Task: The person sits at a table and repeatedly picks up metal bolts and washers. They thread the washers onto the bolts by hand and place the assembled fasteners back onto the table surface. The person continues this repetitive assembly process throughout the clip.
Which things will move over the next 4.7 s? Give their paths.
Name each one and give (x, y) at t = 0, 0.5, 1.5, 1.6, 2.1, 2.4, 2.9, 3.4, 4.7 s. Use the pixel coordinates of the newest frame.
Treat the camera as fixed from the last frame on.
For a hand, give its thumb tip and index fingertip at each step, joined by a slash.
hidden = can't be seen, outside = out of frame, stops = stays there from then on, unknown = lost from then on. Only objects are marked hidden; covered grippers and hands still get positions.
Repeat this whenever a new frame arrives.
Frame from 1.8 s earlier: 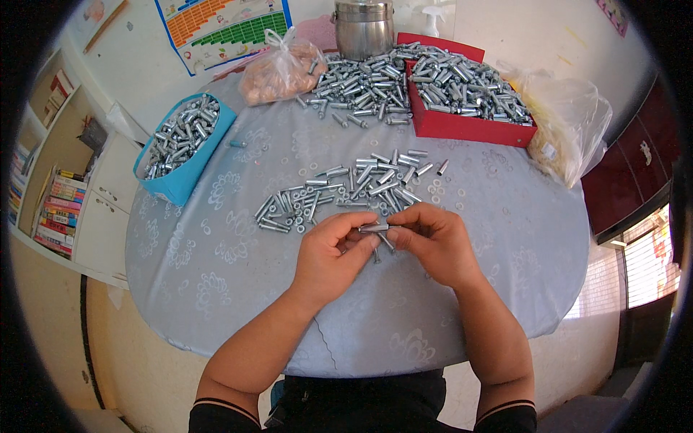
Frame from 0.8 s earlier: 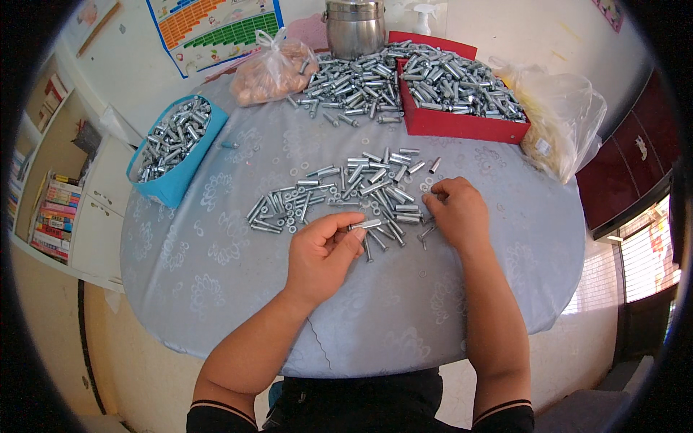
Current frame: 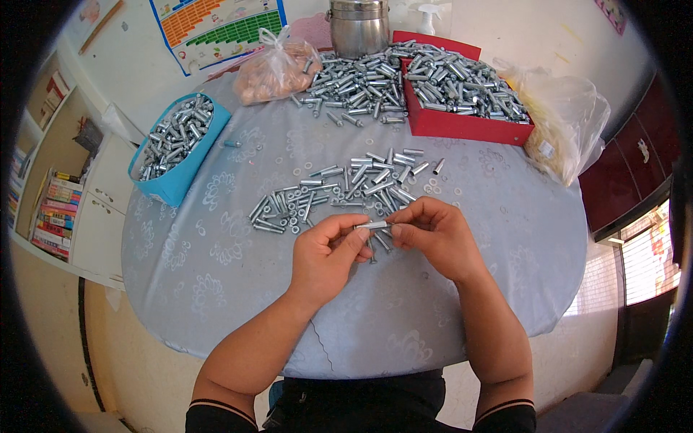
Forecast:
small spring washer: hidden hidden hidden hidden (436, 203) (420, 204) (401, 218) (397, 224) hidden
right hand: (397, 230)/(396, 222) (396, 230)/(399, 222) (431, 208)/(432, 201) (447, 199)/(448, 191) (442, 206)/(444, 202) (421, 211)/(421, 211) (406, 221)/(403, 225) (403, 221)/(398, 224) (472, 173)/(468, 171)

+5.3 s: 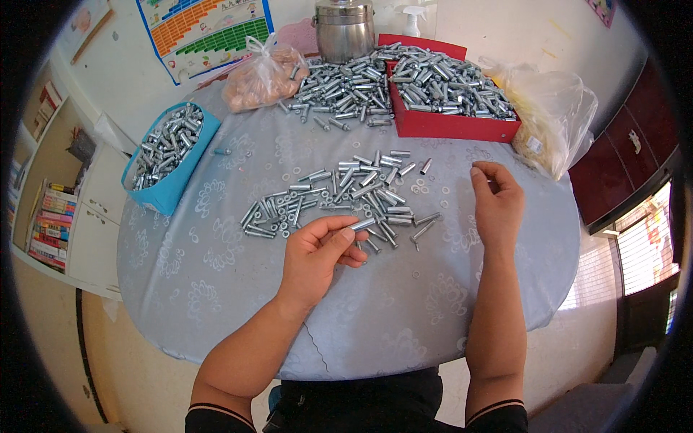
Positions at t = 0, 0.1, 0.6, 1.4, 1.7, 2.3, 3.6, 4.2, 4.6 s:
flat silver washer: hidden hidden hidden hidden hidden (415, 208) (386, 282) stops
flat silver washer: hidden hidden hidden hidden hidden hidden hidden (420, 194) (387, 276)
right hand: (475, 173)/(476, 167) (463, 179)/(462, 172) (431, 201)/(418, 184) (428, 209)/(427, 198) (427, 210)/(426, 200) (424, 214)/(418, 205) (433, 190)/(432, 183) (424, 206)/(425, 200) (407, 244)/(403, 236)

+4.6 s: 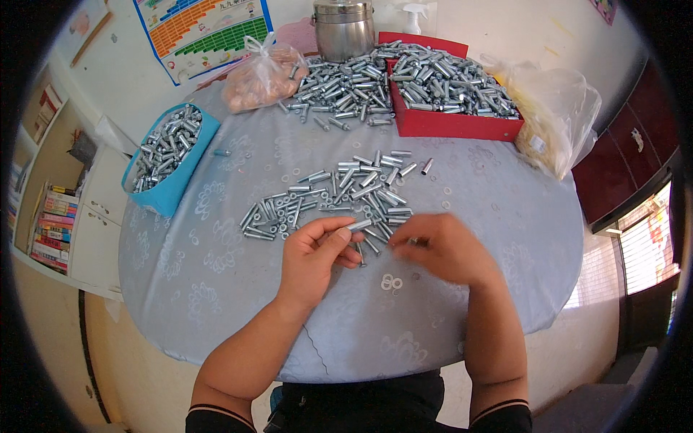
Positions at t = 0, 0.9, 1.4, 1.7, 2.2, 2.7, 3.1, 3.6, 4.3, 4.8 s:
flat silver washer: hidden hidden hidden hidden (444, 219) (384, 290) (387, 300) stops
right hand: (408, 246)/(404, 238) (449, 194)/(450, 183) (454, 212)/(451, 202) (450, 220)/(442, 208) (453, 219)/(451, 215) (395, 286)/(389, 276) (436, 185)/(436, 177) (441, 193)/(444, 190) (420, 203)/(411, 196) (404, 202)/(395, 195)

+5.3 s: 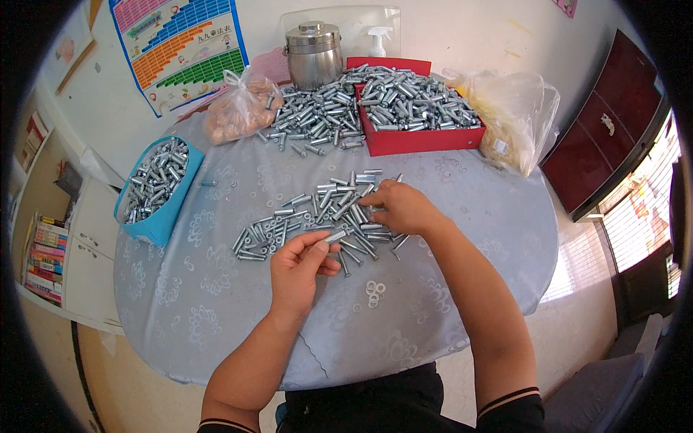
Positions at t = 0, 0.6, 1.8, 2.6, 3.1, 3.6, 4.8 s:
right hand: (376, 219)/(364, 202) (366, 212)/(363, 203) (380, 204)/(379, 198) (390, 218)/(387, 208) (388, 213)/(385, 208) (383, 213)/(376, 205) (375, 283)/(366, 275)

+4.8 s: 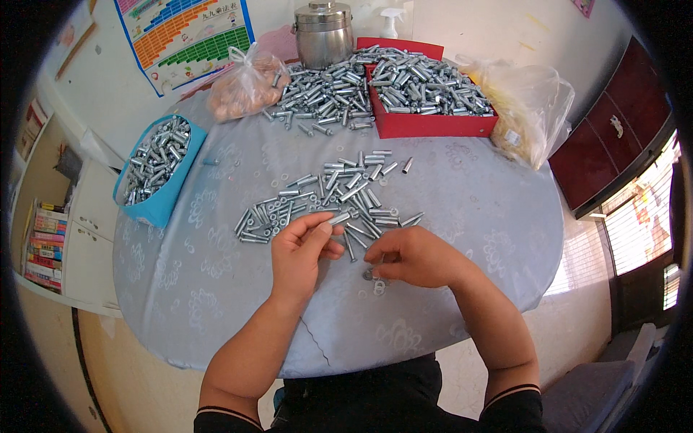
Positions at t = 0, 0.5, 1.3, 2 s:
silver sleeve anchor bolt: (338, 219) (337, 218) (336, 218) (316, 209)
right hand: (381, 271)/(373, 261) (389, 184)/(389, 176) (379, 178)/(376, 170) (380, 227)/(379, 218)

